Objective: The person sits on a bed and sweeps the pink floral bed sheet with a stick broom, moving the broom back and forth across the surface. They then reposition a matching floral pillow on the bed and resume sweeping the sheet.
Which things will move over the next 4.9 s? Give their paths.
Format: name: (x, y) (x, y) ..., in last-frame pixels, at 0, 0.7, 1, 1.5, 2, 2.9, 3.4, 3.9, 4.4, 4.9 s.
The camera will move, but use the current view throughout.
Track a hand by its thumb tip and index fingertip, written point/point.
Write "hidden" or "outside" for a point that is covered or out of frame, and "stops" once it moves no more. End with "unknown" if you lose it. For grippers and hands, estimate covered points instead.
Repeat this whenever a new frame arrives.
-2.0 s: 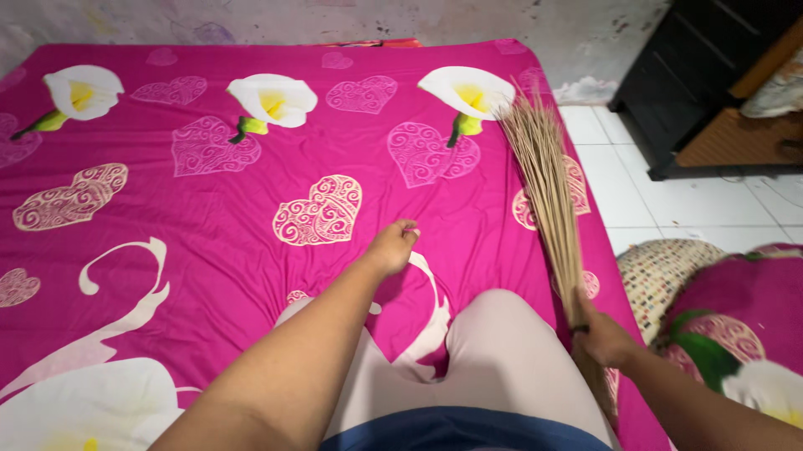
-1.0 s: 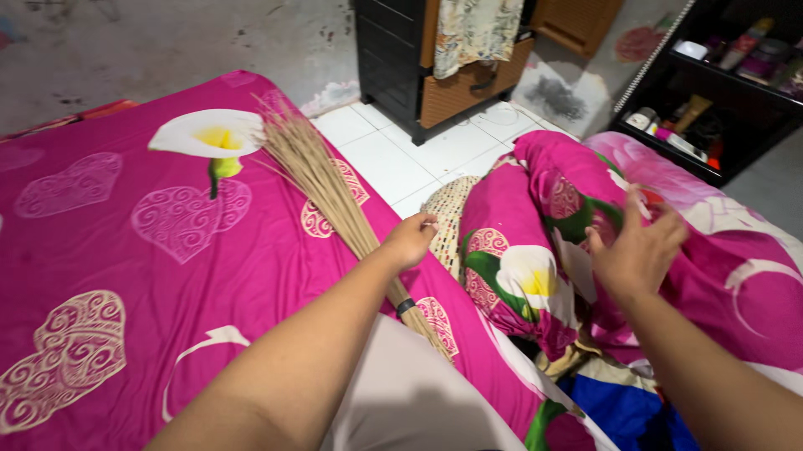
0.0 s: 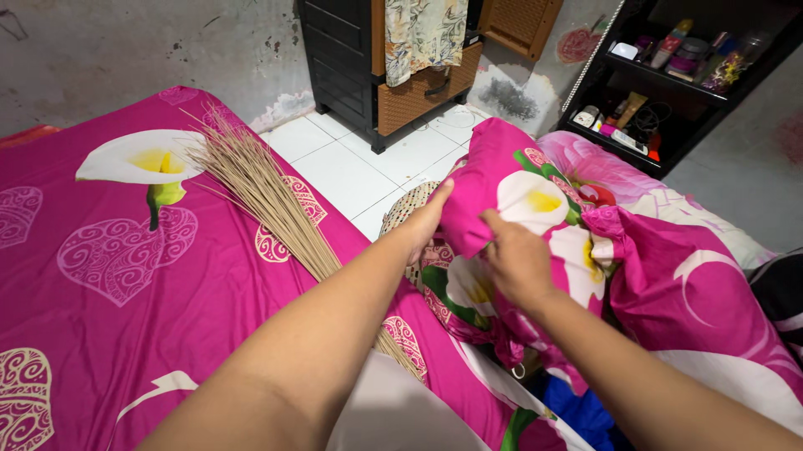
stick broom: (302, 238) (302, 238) (302, 238) (302, 238) (302, 238) (337, 228) (327, 220) (232, 196) (132, 249) (226, 218)
pink floral pillow: (527, 225) (506, 238) (490, 229) (426, 197) (184, 213) (116, 307) (106, 310) (107, 307) (107, 312) (113, 301)
left hand: (450, 184)/(454, 215) (397, 218)/(398, 224) (376, 234)/(381, 239) (280, 207)/(266, 203) outside outside outside outside outside outside
right hand: (494, 241)/(485, 218) (576, 222)/(586, 223) (562, 226)/(562, 238) (484, 148)/(485, 137) (237, 140)/(232, 130) (357, 285)/(375, 263) (345, 262)/(357, 268) (249, 250)/(260, 247) (247, 300)/(188, 263) (266, 266)/(226, 214)

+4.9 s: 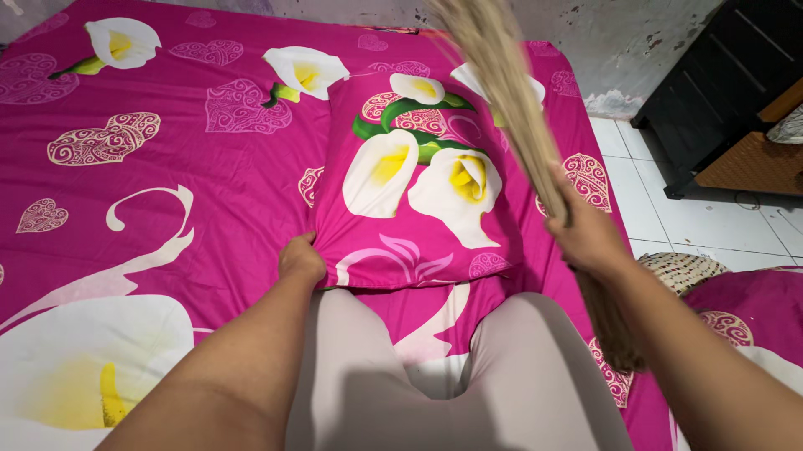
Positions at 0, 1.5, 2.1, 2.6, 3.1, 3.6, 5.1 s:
stick broom: (542, 169) (544, 199) (499, 192) (513, 171) (568, 227) (503, 175) (484, 111)
pink floral pillow: (420, 173) (417, 176) (417, 180) (419, 179) (418, 181) (413, 188) (427, 154)
left hand: (309, 244)/(310, 230) (311, 251)/(313, 237) (312, 256)/(315, 244) (310, 259)/(313, 247) (311, 263)/(316, 251) (353, 191)/(300, 197) (385, 170)/(374, 192)
right hand: (548, 226)/(555, 166) (543, 228)/(553, 185) (523, 237)/(519, 191) (522, 222)/(531, 170) (567, 254)/(578, 215) (519, 235)/(528, 188) (524, 194)/(518, 151)

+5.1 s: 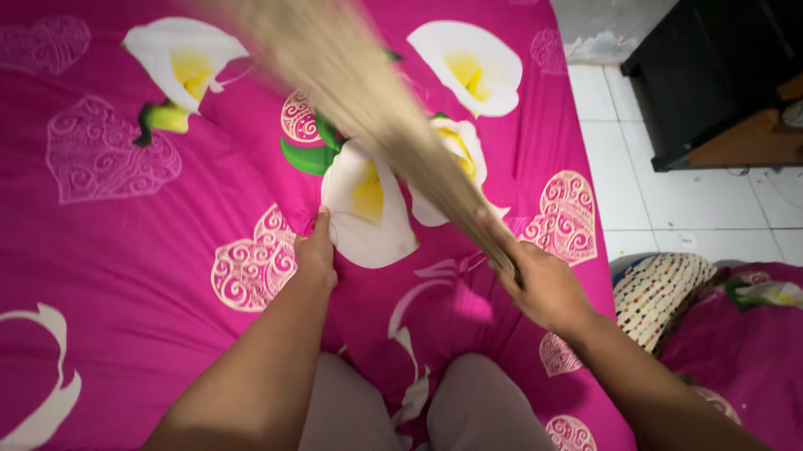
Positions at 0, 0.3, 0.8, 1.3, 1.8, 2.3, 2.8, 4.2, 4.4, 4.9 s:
stick broom: (439, 182) (544, 267) (476, 370) (598, 400) (518, 355) (501, 422) (578, 378) outside stops
pink floral pillow: (376, 175) (375, 183) (379, 211) (373, 196) (370, 197) (369, 199) (370, 196) (370, 212) (368, 212) (406, 143)
left hand: (325, 211)/(318, 228) (327, 203)/(313, 219) (376, 257)/(358, 265) (356, 260)/(341, 258) (352, 259)/(331, 249) (349, 261)/(330, 257) (351, 261)/(328, 250) (361, 253)/(348, 246) (383, 251)/(378, 235) (345, 228)/(362, 218)
right hand: (495, 271)/(487, 214) (559, 300)/(566, 252) (516, 348)/(518, 298) (583, 315)/(607, 259) (538, 336)/(547, 286) (512, 321)/(525, 270) (559, 266)/(568, 212) (461, 309)/(483, 225) (408, 294)/(415, 208) (459, 129)/(454, 104)

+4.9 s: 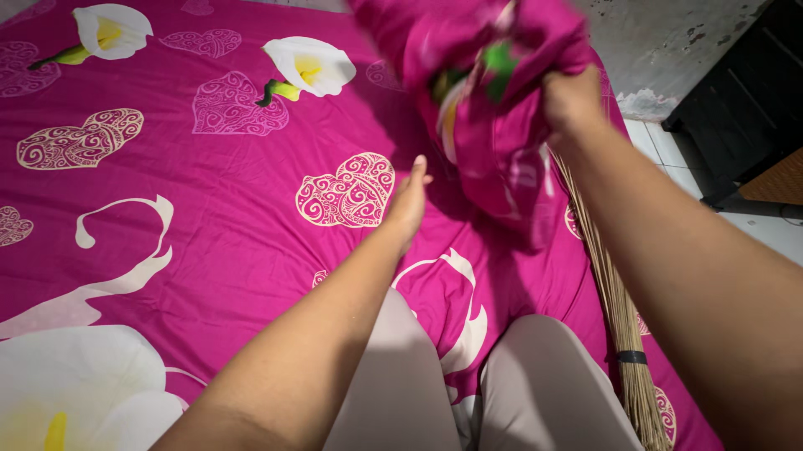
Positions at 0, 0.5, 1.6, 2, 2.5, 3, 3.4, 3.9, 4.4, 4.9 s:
stick broom: (609, 278) (609, 278) (609, 278) (622, 247) (660, 178) (626, 202) (674, 201) (619, 198) (694, 148) (732, 117)
pink floral pillow: (483, 88) (532, 86) (478, 187) stops
left hand: (420, 158)/(428, 174) (410, 121)/(427, 146) (383, 216)/(344, 212) (404, 219)/(364, 183) (432, 222)/(393, 190) (437, 237)/(402, 193) (432, 240)/(397, 196) (429, 206)/(408, 169) (486, 170)/(473, 154) (518, 173)/(521, 163)
right hand: (532, 69)/(529, 51) (583, 79)/(558, 68) (623, 315)/(633, 286) (594, 320)/(627, 311) (600, 219)/(651, 170) (602, 260)/(616, 210) (626, 224)/(658, 177) (583, 249)/(601, 205) (630, 271)/(661, 235) (640, 249)/(673, 210)

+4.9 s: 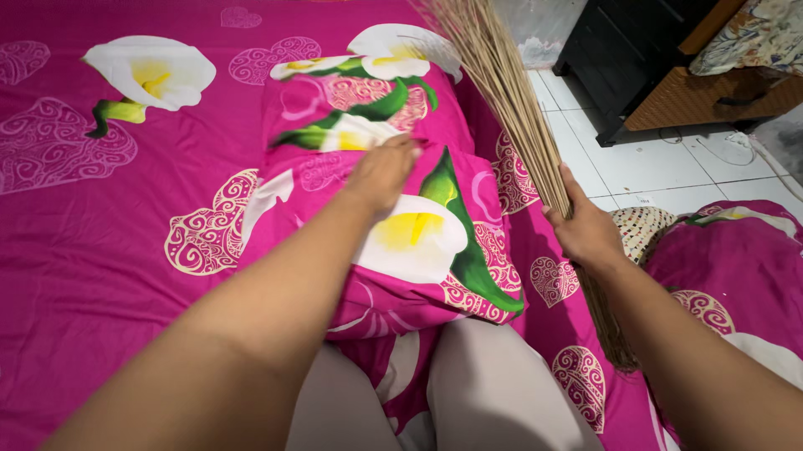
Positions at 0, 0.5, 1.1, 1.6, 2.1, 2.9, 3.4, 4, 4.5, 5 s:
stick broom: (542, 163) (526, 157) (534, 154) (519, 156) (524, 197) (480, 205) (565, 199) (477, 181) (518, 147) (513, 195)
left hand: (418, 158)/(420, 144) (366, 165)/(370, 149) (373, 154)/(361, 121) (293, 194)/(250, 178) (317, 218)/(255, 209) (325, 237)/(261, 218) (320, 239)/(259, 220) (316, 238)/(275, 211) (323, 230)/(291, 188) (340, 230)/(304, 198)
right hand: (546, 211)/(567, 166) (523, 202)/(546, 148) (529, 201)/(558, 150) (512, 203)/(539, 145) (532, 235)/(543, 186) (508, 257)/(511, 205) (571, 226)/(583, 192) (505, 215)/(495, 162) (522, 187)/(540, 136) (521, 239)/(534, 190)

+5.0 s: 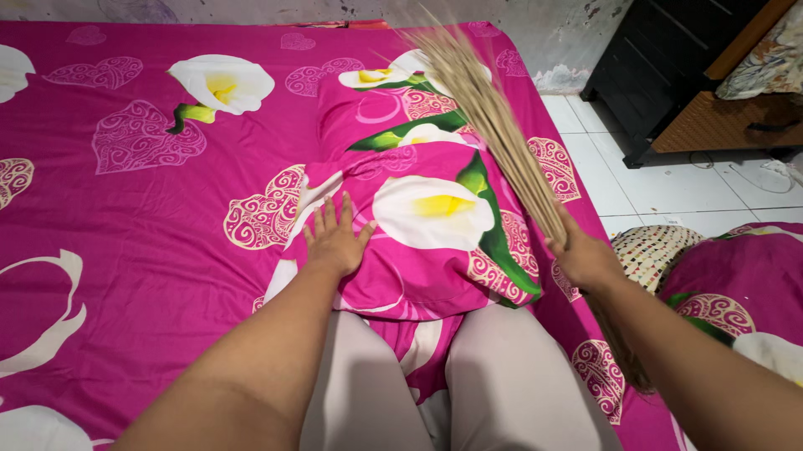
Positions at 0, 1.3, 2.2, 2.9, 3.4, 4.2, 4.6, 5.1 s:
stick broom: (537, 194) (554, 223) (555, 219) (555, 219) (555, 219) (555, 219) (565, 176) (508, 201)
left hand: (374, 223)/(343, 193) (364, 183)/(347, 151) (375, 169)/(382, 157) (375, 170)/(362, 172) (334, 160)/(320, 165) (314, 210)/(329, 231) (344, 201)/(301, 183) (362, 221)/(324, 197)
right hand: (544, 239)/(558, 194) (561, 249)/(576, 240) (508, 163)/(505, 165) (512, 174)/(509, 182) (520, 144)/(515, 149) (557, 262)/(591, 240) (553, 223)/(584, 208) (535, 264)/(541, 212)

